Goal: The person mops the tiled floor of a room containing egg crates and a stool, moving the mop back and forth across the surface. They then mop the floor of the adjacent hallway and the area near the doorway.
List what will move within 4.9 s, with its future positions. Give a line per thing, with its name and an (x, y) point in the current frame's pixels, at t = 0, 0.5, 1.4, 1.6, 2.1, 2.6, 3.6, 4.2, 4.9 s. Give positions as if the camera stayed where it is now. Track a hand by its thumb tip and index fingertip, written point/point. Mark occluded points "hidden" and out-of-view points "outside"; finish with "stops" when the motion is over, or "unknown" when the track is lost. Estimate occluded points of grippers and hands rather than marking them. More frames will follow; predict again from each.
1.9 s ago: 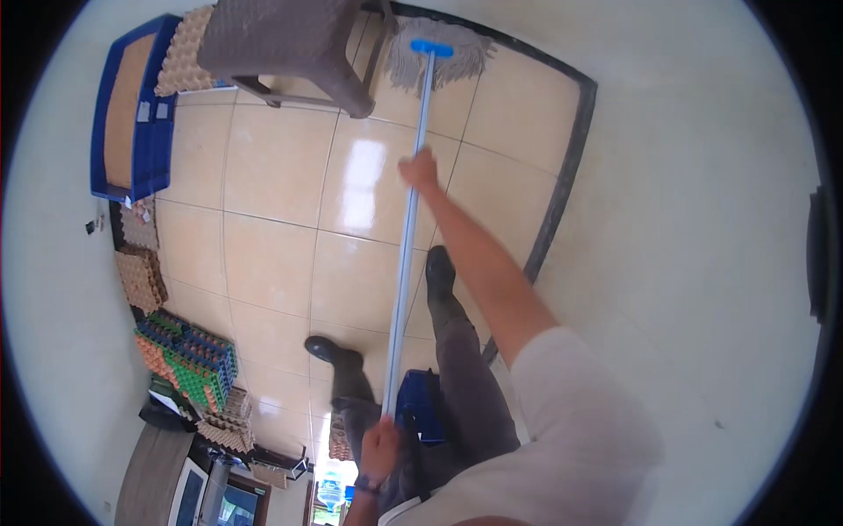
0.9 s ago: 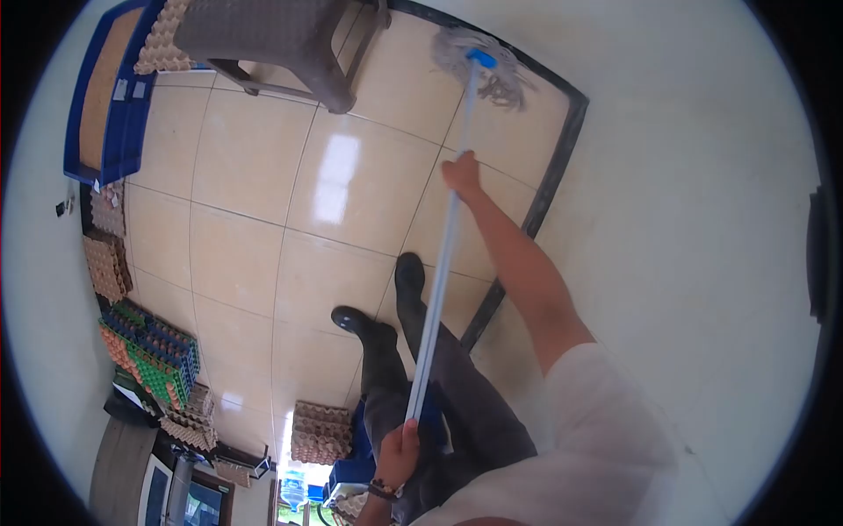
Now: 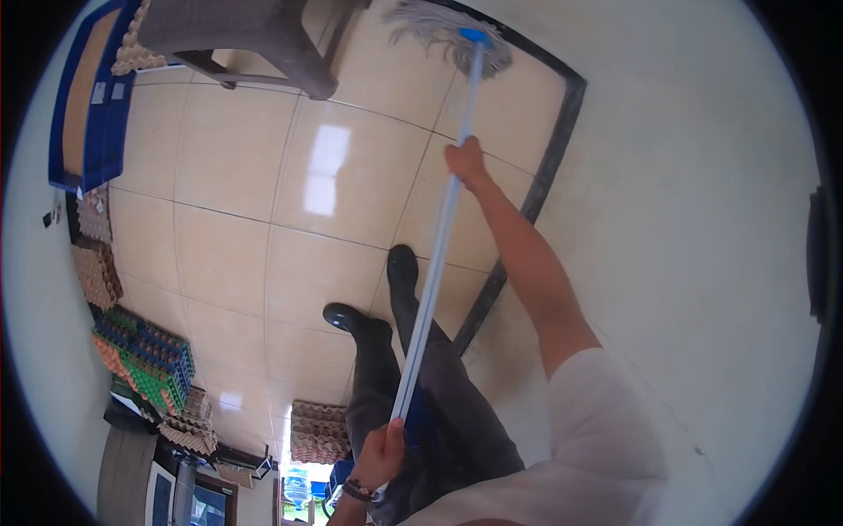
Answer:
string mop with silver handle and blue clamp: (448, 210) (462, 311) (468, 229) (425, 310) (432, 239) (388, 308) (394, 405) (397, 405) (403, 380)
left hand: (397, 423)/(401, 448) (397, 497)/(399, 504) (407, 429)/(406, 451) (380, 501)/(383, 517) (396, 438)/(400, 459) (326, 474)/(329, 491) outside outside outside
right hand: (448, 148)/(463, 148) (461, 262)/(477, 254) (466, 175)/(478, 172) (421, 262)/(434, 252) (421, 175)/(433, 174) (392, 253)/(407, 251) (385, 361)/(394, 352) (388, 363)/(393, 359) (392, 330)/(400, 327)

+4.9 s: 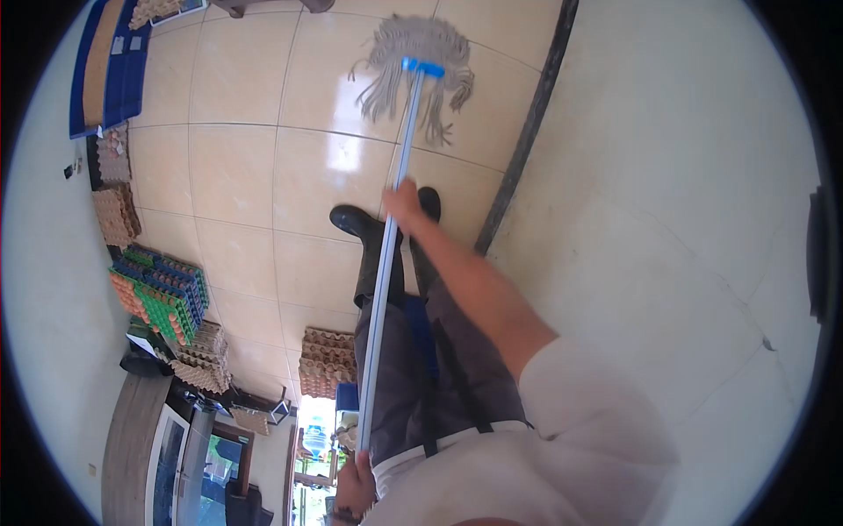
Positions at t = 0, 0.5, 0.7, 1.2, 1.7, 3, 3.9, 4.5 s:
string mop with silver handle and blue clamp: (390, 237) (393, 270) (417, 225) (463, 236) (444, 252) (380, 305) (260, 386) (253, 379)
left hand: (363, 454)/(366, 467) (382, 466)/(383, 472) (395, 439)/(398, 450) (388, 454)/(398, 462) (362, 469)/(370, 486) (371, 491)/(382, 511) (258, 470)/(267, 479) (259, 463)/(271, 476)
right hand: (384, 191)/(394, 192) (386, 229)/(395, 225) (406, 171)/(417, 170) (468, 174)/(467, 185) (459, 192)/(463, 195) (384, 252)/(395, 236) (272, 327)/(280, 325) (257, 332)/(270, 325)

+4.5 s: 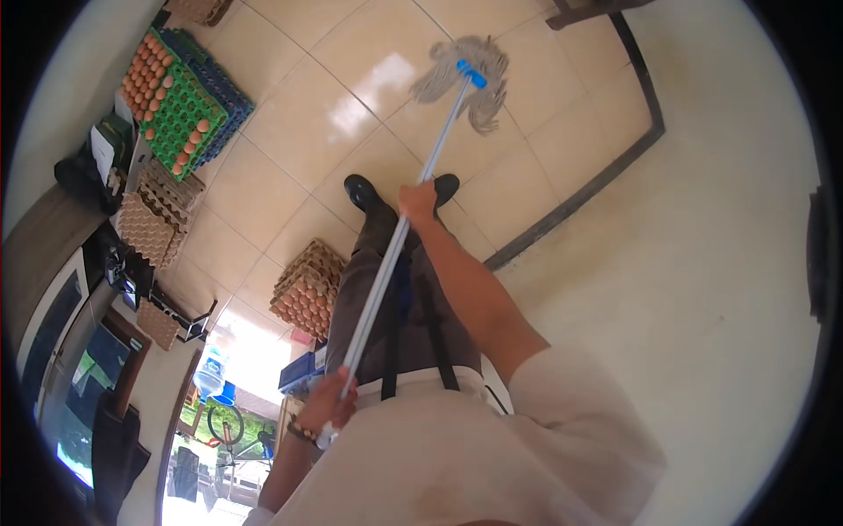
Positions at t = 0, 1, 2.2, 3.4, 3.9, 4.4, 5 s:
string mop with silver handle and blue clamp: (399, 237) (380, 236) (537, 215) (479, 259) (451, 255) (422, 253) (442, 256)
left hand: (339, 368)/(353, 393) (326, 377)/(328, 393) (500, 295)/(487, 320) (418, 320)/(395, 343) (372, 315)/(349, 340) (337, 302)/(315, 322) (357, 306)/(332, 326)
right hand: (401, 193)/(414, 195) (388, 194)/(393, 198) (528, 184)/(527, 190) (485, 227)/(479, 232) (465, 220)/(460, 225) (440, 221)/(437, 227) (457, 227)/(454, 233)

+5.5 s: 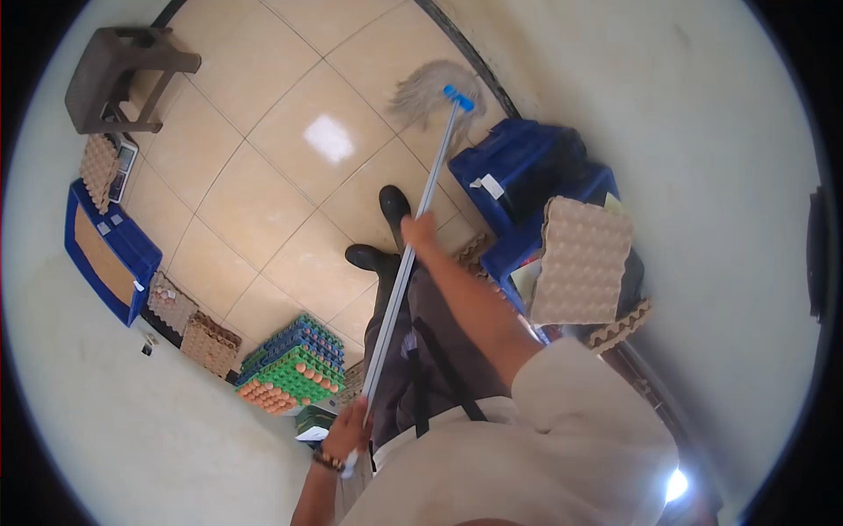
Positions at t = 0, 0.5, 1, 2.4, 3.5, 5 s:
string mop with silver handle and blue clamp: (406, 263) (398, 289) (429, 299) (433, 215) (357, 291) (381, 421)
left hand: (361, 395)/(372, 424) (364, 431)/(372, 458) (401, 442)/(402, 467) (407, 372)/(417, 391) (400, 417)/(423, 425) (430, 486)/(448, 488)
right hand: (409, 219)/(418, 221) (395, 248)/(406, 248) (426, 261)/(431, 262) (435, 183)/(442, 183) (347, 243)/(355, 233) (368, 388)/(371, 382)

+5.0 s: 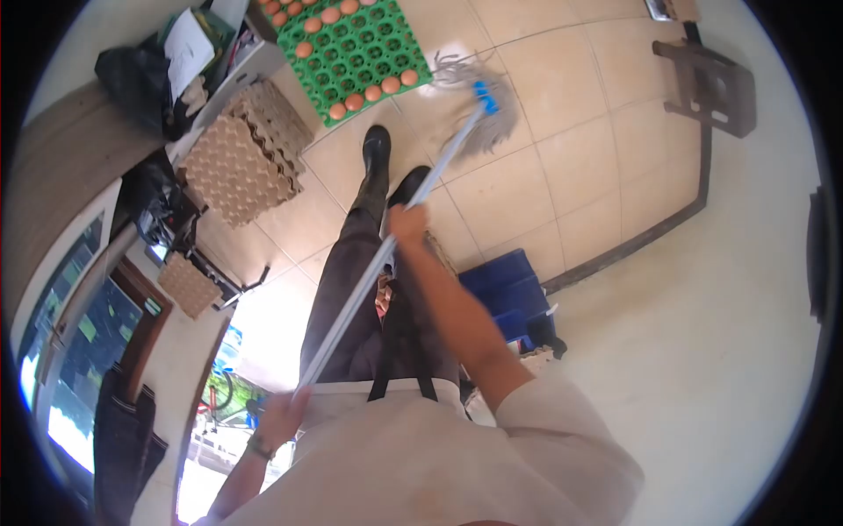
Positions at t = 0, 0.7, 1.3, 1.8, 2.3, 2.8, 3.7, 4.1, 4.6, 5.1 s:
string mop with silver handle and blue clamp: (385, 251) (358, 261) (287, 261) (345, 279) (381, 284) (383, 285) (325, 302) (433, 266) (468, 297) (472, 279)
left hand: (309, 391)/(304, 409) (289, 383)/(288, 393) (227, 345)/(228, 355) (259, 351)/(248, 363) (291, 364)/(275, 374) (292, 364)/(277, 368) (234, 396)/(227, 393) (334, 343)/(322, 356) (394, 347)/(377, 348) (390, 326)/(367, 331)
right hand: (403, 206)/(411, 212) (375, 211)/(387, 215) (308, 219)/(324, 220) (374, 243)/(383, 245) (400, 250)/(407, 250) (406, 247)/(406, 252) (340, 274)/(346, 275) (449, 236)/(454, 239) (483, 268)/(481, 274) (485, 252)/(481, 256)

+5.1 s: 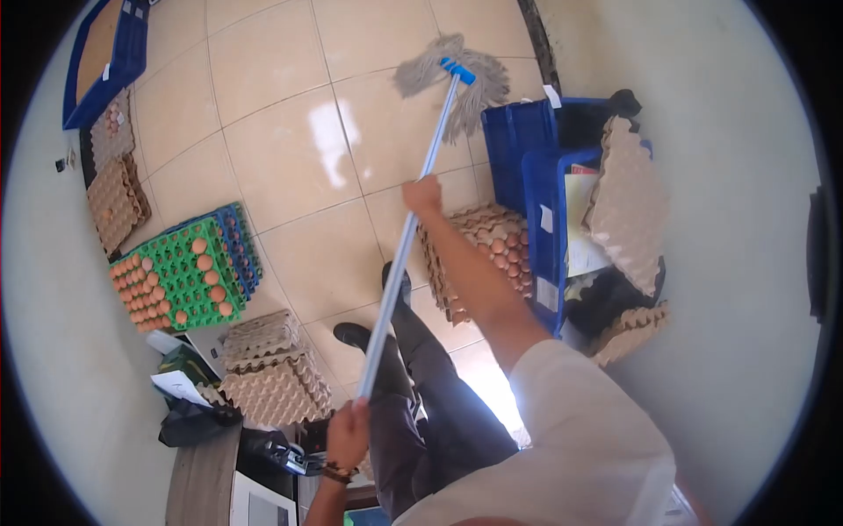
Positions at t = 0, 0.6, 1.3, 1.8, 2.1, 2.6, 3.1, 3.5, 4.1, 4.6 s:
string mop with silver handle and blue clamp: (407, 237) (374, 325) (359, 409) (381, 403) (418, 455) (425, 461) (439, 470) (430, 457) (441, 466) (413, 465)
left hand: (359, 401)/(364, 419) (295, 456)/(289, 466) (368, 514)/(372, 521) (401, 491)/(411, 497) outside outside (499, 522)/(508, 522) (478, 504)/(486, 504) (513, 505)/(526, 504) (491, 498)/(506, 494)
right hand: (407, 190)/(419, 193) (389, 277)/(401, 280) (352, 368)/(365, 358) (370, 358)/(381, 348) (402, 432)/(409, 417) (407, 437)/(411, 422) (419, 451)/(420, 439) (408, 426)/(414, 420) (426, 457)/(427, 450) (395, 454)/(393, 447)

